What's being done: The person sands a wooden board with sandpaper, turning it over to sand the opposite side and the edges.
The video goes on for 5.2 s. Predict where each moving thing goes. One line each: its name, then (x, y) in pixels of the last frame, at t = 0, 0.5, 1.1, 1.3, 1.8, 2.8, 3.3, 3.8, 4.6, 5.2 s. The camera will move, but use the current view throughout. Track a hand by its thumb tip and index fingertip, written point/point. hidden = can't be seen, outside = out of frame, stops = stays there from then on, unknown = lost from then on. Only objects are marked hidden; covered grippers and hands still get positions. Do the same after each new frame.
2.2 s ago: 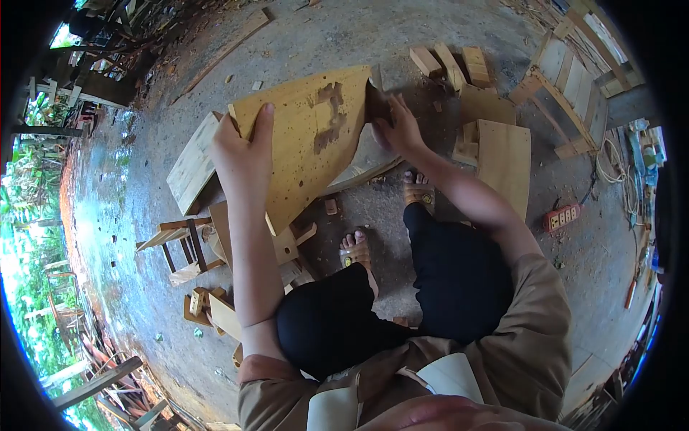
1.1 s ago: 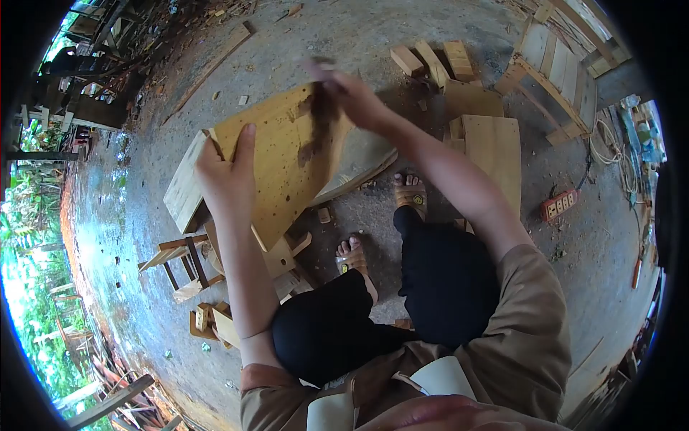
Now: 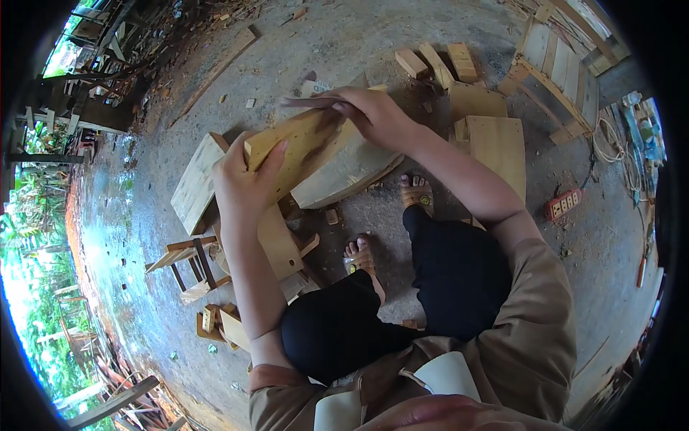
yellow wooden board with dark stains: (296, 145) (310, 146) (315, 149) (309, 146) (301, 138) (303, 163) (315, 155) (307, 161) (290, 172) (279, 167)
maroon sandpaper sheet: (312, 99) (372, 115) (382, 117) (348, 116) (379, 117) (335, 80) (334, 73) (343, 82) (310, 105) (376, 104)
left hand: (282, 144)/(268, 140) (294, 164)/(280, 147) (300, 169)/(283, 152) (302, 164)/(278, 149) (276, 139)/(255, 142) (274, 136)/(263, 133) (293, 130)/(283, 123) (278, 131)/(267, 129) (257, 130)/(250, 137) (238, 136)/(243, 145)
right hand: (336, 107)/(328, 96) (387, 110)/(381, 107) (392, 120)/(389, 115) (371, 119)/(368, 113) (392, 119)/(389, 113) (339, 104)/(330, 93) (344, 94)/(331, 76) (349, 98)/(342, 90) (328, 123)/(314, 105) (374, 107)/(375, 109)

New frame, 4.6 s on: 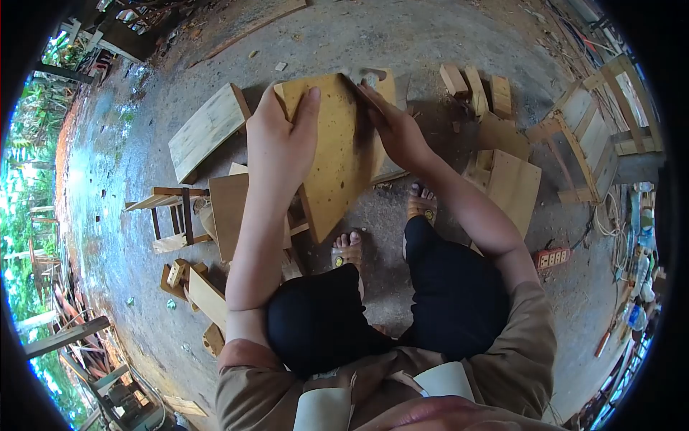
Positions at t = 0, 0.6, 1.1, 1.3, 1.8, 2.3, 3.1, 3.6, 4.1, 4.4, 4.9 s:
yellow wooden board with dark stains: (335, 149) (319, 139) (305, 141) (308, 142) (352, 104) (375, 99) (326, 110) (347, 124) (342, 127) (332, 132) (312, 143)
maroon sandpaper sheet: (363, 86) (419, 108) (422, 112) (425, 115) (432, 106) (450, 73) (419, 72) (371, 92) (371, 101) (374, 106) (389, 118)
left hand: (315, 92)/(301, 97) (287, 91)/(284, 102) (242, 113)/(246, 117) (241, 124)/(245, 128) (263, 113)/(272, 115) (294, 122)/(299, 110) (264, 112)/(271, 96) (268, 194)/(282, 67) (299, 215)/(266, 62) (238, 212)/(254, 68) (270, 101)/(267, 78)
right hand: (375, 111)/(367, 88) (417, 111)/(415, 113) (420, 119)/(422, 119) (424, 120)/(424, 121) (433, 104)/(422, 103) (434, 89)/(428, 75) (415, 79)/(416, 69) (377, 116)/(371, 94) (378, 115)/(371, 103) (378, 122)/(368, 116) (388, 114)/(383, 125)

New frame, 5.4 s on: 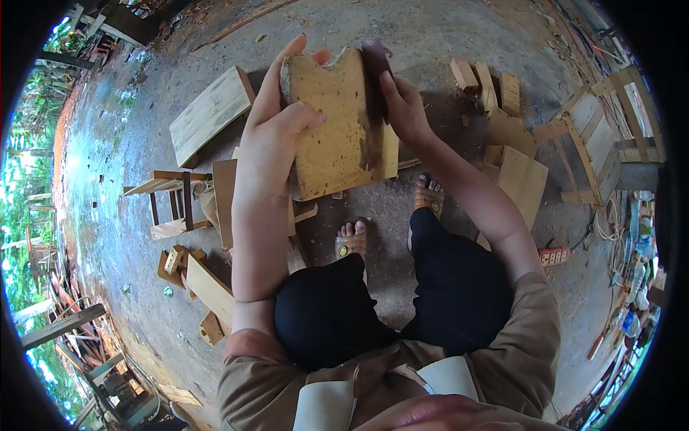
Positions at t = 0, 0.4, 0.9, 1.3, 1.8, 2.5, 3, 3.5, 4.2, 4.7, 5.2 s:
yellow wooden board with dark stains: (337, 124) (336, 128) (356, 126) (365, 128) (372, 132) (390, 133) (380, 135) (373, 131) (343, 125) (343, 124) (324, 123)
maroon sandpaper sheet: (376, 73) (373, 81) (379, 78) (398, 85) (403, 71) (435, 81) (442, 93) (422, 94) (394, 115) (387, 118) (354, 133)
left hand: (317, 115)/(306, 45) (309, 119)/(309, 50) (312, 131)/(314, 54) (311, 141)/(315, 60) (323, 149)/(328, 64) (343, 166)/(355, 74) (320, 166)/(336, 74) (323, 154)/(338, 64) (283, 126)/(288, 56) (285, 127)/(290, 56) (248, 82)/(266, 66)
right hand: (383, 73)/(373, 83) (377, 95)/(374, 84) (384, 102)/(383, 80) (405, 103)/(400, 81) (408, 94)/(406, 69) (434, 93)/(431, 100) (437, 100)/(431, 113) (416, 111)/(417, 94) (403, 138)/(394, 123) (398, 144)/(390, 129) (378, 168)/(364, 151)

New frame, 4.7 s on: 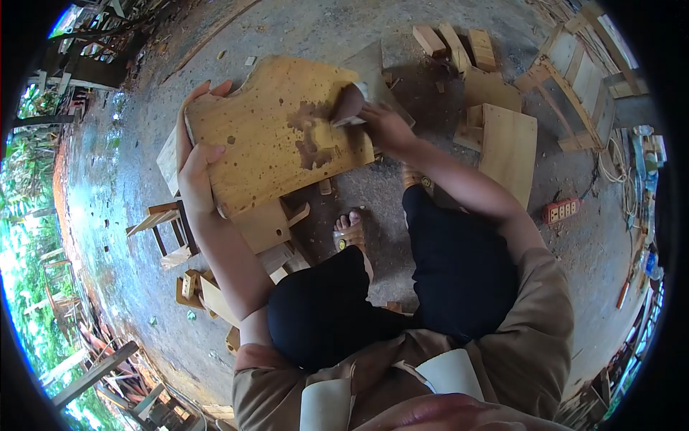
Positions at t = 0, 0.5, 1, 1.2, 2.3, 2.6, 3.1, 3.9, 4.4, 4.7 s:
yellow wooden board with dark stains: (278, 131) (270, 132) (267, 133) (273, 133) (271, 133) (276, 133) (276, 133) (266, 136) (265, 138) (273, 121)
maroon sandpaper sheet: (349, 105) (313, 130) (313, 141) (371, 94) (374, 122) (398, 112) (405, 121) (385, 147) (389, 113) (413, 89)
left hand: (219, 153)/(213, 82) (186, 118)/(202, 95) (178, 125)/(196, 105) (174, 139)/(191, 120) (173, 140)/(189, 125) (172, 139)/(188, 124) (174, 142)/(191, 128) (178, 121)/(195, 102) (193, 131)/(189, 123) (222, 137)/(208, 105)
right hand: (366, 129)/(354, 115) (347, 159)/(328, 145) (350, 161)/(336, 153) (370, 122)/(365, 113) (383, 142)/(377, 127) (397, 132)/(392, 118) (405, 145)/(400, 131) (386, 169)/(374, 149) (393, 131)/(391, 125) (421, 96)/(417, 98)

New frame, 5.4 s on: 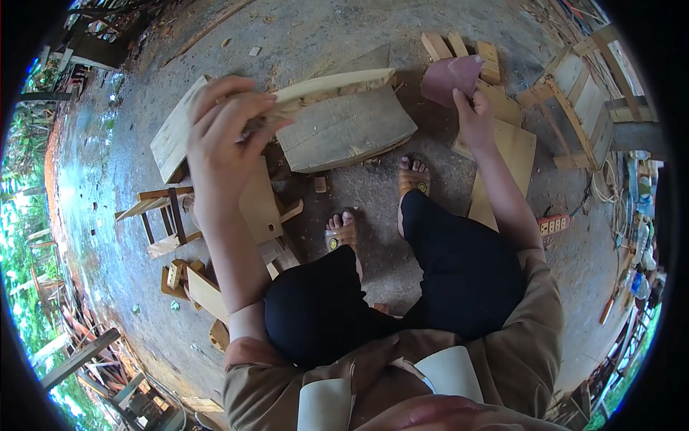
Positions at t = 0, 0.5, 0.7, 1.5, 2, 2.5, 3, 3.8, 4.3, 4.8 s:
yellow wooden board with dark stains: (318, 89) (296, 104) (293, 110) (291, 124) (290, 124) (289, 118) (291, 124) stops
maroon sandpaper sheet: (450, 80) (410, 83) (386, 89) (338, 128) (337, 130) (367, 112) (359, 116) (361, 114) (359, 111) (347, 107)
left hand: (282, 122)/(263, 101) (271, 147)/(245, 87) (260, 156)/(244, 104) (162, 174)/(219, 145) (167, 156)/(217, 140) (208, 117)/(222, 101) (203, 131)/(221, 104) (201, 125)/(215, 107) stops
right hand: (454, 91)/(452, 88) (405, 92)/(403, 91) (382, 103)/(382, 97) (352, 148)/(335, 139) (359, 149)/(341, 139) (377, 125)/(373, 119) (372, 127)/(368, 120) (369, 128)/(363, 123) (370, 131)/(352, 120) (376, 132)/(355, 117)

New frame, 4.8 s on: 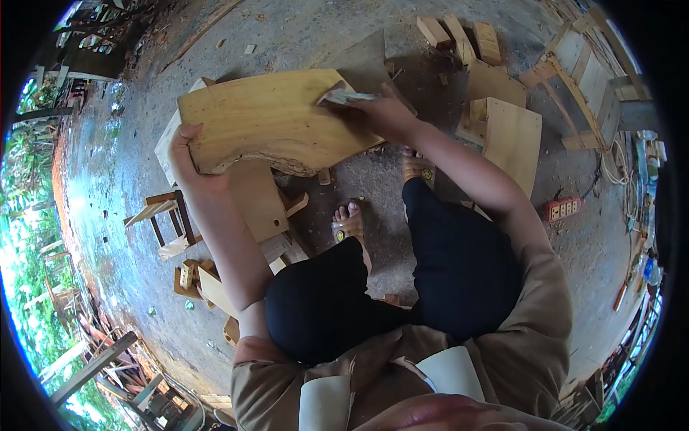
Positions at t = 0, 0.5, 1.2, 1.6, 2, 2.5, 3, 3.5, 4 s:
yellow wooden board with dark stains: (278, 119) (281, 111) (287, 111) (285, 110) (283, 111) (284, 114) (291, 111) (332, 122) (329, 124)
maroon sandpaper sheet: (342, 97) (344, 92) (383, 67) (382, 73) (372, 75) (370, 63) (393, 34) (396, 56) (431, 50)
left hand: (193, 128)/(206, 107) (197, 136)/(209, 103) (197, 150)/(212, 104) (204, 153)/(208, 97) (209, 163)/(216, 82) (216, 166)/(229, 80) (218, 169)/(229, 80) (261, 150)/(265, 87) (251, 156)/(248, 75)
right hand: (374, 120)/(351, 107) (360, 114)/(343, 97) (392, 96)/(381, 72) (393, 99)/(377, 77) (383, 98)/(371, 78) (383, 85)/(370, 62) (395, 63)/(388, 48) (403, 66)/(405, 73) (443, 48)/(435, 47)

